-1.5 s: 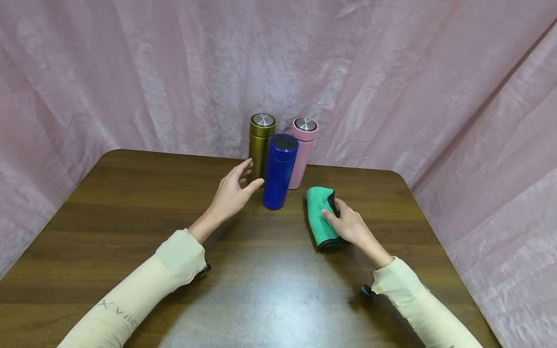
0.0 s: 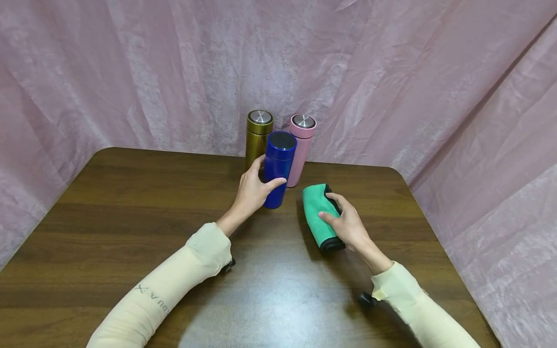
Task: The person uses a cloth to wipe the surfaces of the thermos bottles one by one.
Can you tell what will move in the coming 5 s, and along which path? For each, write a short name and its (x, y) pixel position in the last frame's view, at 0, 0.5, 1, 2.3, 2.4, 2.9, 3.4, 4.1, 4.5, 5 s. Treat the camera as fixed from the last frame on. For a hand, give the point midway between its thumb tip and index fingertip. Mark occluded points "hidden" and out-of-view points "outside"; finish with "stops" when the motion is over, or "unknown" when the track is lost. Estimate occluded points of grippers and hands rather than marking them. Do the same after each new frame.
blue thermos bottle: (278, 170) (272, 175) (263, 180) (264, 210) (266, 213) (269, 221) stops
green cloth with black trim: (322, 217) (330, 214) (332, 214) (341, 207) (344, 207) (342, 216) (304, 208) (320, 214) (316, 217) (301, 201)
left hand: (273, 166) (268, 171) (261, 176) (261, 210) (262, 213) (266, 220) stops
right hand: (320, 202) (328, 201) (331, 203) (339, 193) (340, 192) (338, 201) (299, 194) (310, 202) (304, 205) (289, 190)

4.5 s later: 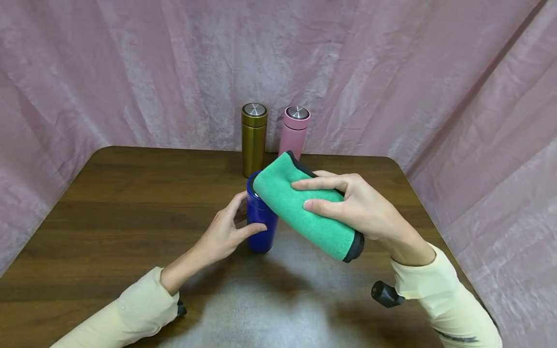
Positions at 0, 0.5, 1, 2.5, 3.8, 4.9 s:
green cloth with black trim: (308, 206) (293, 190) (306, 185) (300, 205) (300, 175) (296, 210)
right hand: (296, 195) (282, 181) (293, 176) (284, 195) (290, 164) (287, 200)

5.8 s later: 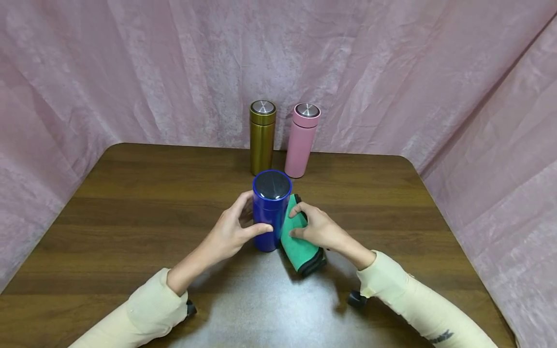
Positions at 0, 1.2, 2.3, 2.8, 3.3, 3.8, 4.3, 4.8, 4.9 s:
blue thermos bottle: (270, 211) (270, 211) (270, 211) (270, 207) (266, 198) (264, 197) stops
green cloth with black trim: (301, 237) (309, 195) (297, 242) (309, 225) (317, 196) (293, 192) (289, 216) (293, 255) (295, 259)
left hand: (265, 210) (265, 210) (265, 209) (266, 206) (262, 190) (262, 187) stops
right hand: (288, 225) (304, 185) (285, 225) (301, 212) (314, 188) (290, 189) (283, 212) (283, 246) (283, 249)

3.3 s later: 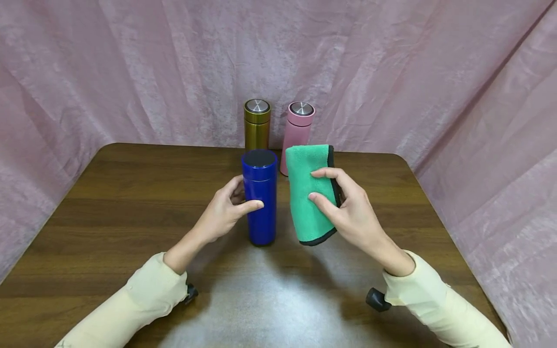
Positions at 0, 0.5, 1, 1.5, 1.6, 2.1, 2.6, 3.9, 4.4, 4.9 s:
blue thermos bottle: (261, 197) (259, 196) (258, 195) (260, 192) (259, 192) (262, 194) (260, 194) (255, 190) (255, 190) (243, 185)
green cloth with black trim: (312, 194) (288, 190) (284, 215) (289, 253) (290, 258) (305, 232) (309, 201) (284, 231) (291, 250) (295, 249)
left hand: (257, 189) (257, 186) (254, 184) (257, 184) (256, 184) (258, 187) (257, 186) (251, 182) (249, 179) (237, 173)
right hand: (309, 186) (284, 188) (278, 211) (278, 244) (279, 248) (288, 222) (295, 186) (274, 224) (279, 241) (284, 238)

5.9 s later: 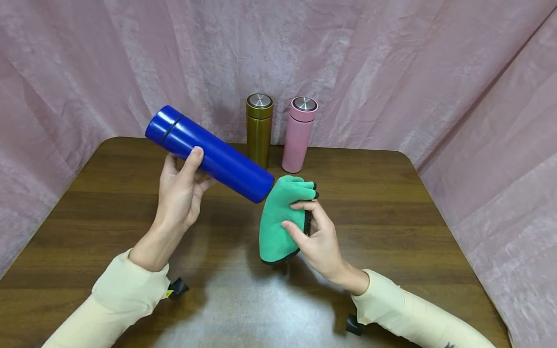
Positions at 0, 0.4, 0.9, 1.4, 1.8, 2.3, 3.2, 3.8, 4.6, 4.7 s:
blue thermos bottle: (210, 155) (214, 158) (215, 157) (216, 154) (217, 158) (218, 162) (212, 161) (215, 166) (199, 168) (190, 169)
green cloth with black trim: (285, 219) (287, 203) (289, 196) (272, 220) (268, 232) (273, 225) (280, 214) (275, 223) (283, 246) (286, 247)
left hand: (194, 145) (198, 148) (198, 146) (199, 143) (200, 147) (202, 152) (195, 152) (199, 157) (188, 161) (181, 162)
right hand: (285, 216) (288, 200) (288, 189) (274, 207) (269, 219) (274, 219) (280, 200) (273, 209) (273, 231) (278, 231)

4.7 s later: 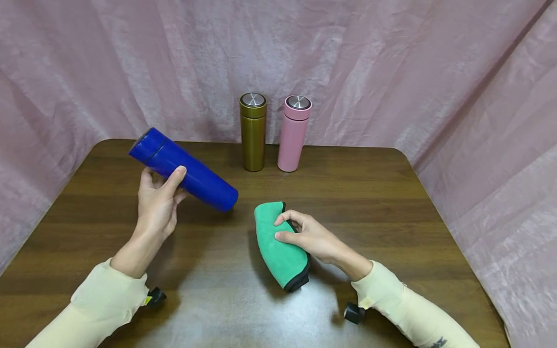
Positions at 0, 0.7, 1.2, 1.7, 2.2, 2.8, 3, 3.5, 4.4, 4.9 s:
blue thermos bottle: (184, 170) (108, 165) (100, 166) stops
green cloth with black trim: (282, 246) (306, 237) (315, 236) (323, 232) (329, 227) (336, 222) (339, 219) stops
left hand: (174, 163) (102, 156) (96, 157) (98, 159) (97, 159) (95, 166) (125, 160) (199, 137) (246, 124) (251, 121)
right hand: (273, 231) (299, 222) (310, 221) (317, 217) (324, 213) (331, 206) (335, 202) (340, 195) stops

